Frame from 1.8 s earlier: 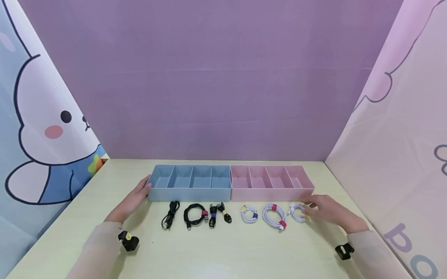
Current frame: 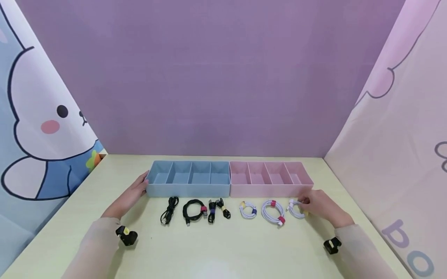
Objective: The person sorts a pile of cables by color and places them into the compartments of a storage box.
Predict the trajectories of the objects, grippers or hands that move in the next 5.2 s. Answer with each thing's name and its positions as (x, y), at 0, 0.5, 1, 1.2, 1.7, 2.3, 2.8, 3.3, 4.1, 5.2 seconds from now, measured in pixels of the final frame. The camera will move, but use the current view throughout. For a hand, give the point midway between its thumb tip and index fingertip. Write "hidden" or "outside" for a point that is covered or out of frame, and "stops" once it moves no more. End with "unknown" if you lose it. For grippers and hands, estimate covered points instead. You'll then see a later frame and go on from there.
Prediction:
small coiled white cable with yellow tie: hidden (297, 207) (295, 206) (293, 205) (291, 202) (287, 199) (284, 196) (280, 192) (272, 187) (262, 182)

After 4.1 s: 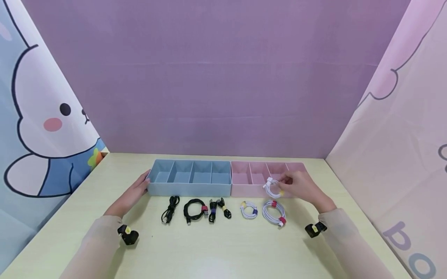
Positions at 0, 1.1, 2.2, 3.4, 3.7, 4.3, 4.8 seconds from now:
small coiled white cable with yellow tie: (273, 188) (264, 182) (253, 177) (246, 173) stops
right hand: (277, 184) (267, 180) (255, 174) (248, 170) stops

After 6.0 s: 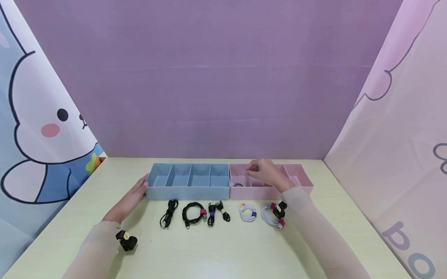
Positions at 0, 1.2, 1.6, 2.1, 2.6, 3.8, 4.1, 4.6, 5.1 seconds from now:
right hand: (245, 172) (250, 177) (253, 179) (256, 181) (259, 182) (271, 195) (272, 198) (274, 203) (278, 206)

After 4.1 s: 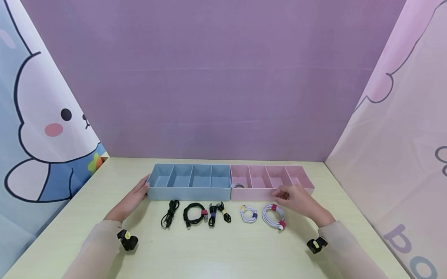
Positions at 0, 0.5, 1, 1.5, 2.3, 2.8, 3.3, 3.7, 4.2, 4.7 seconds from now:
large coiled white cable with red ties: (274, 217) (274, 217) (274, 217) (274, 217) (274, 217) (274, 216) (272, 215) (271, 211) (270, 206) (268, 202)
right hand: (273, 199) (275, 204) (279, 208) (279, 211) (278, 214) (278, 213) (277, 212) (276, 207) (275, 202) (272, 198)

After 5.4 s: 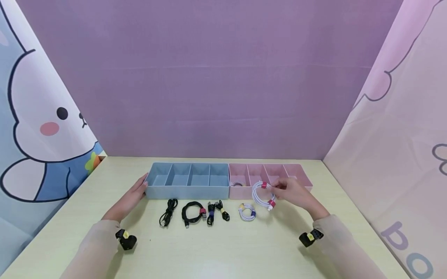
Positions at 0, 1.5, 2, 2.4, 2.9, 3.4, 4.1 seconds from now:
large coiled white cable with red ties: (263, 195) (252, 180) (249, 178) (248, 177) (244, 174) stops
right hand: (269, 191) (257, 177) (255, 175) (253, 173) (250, 169) stops

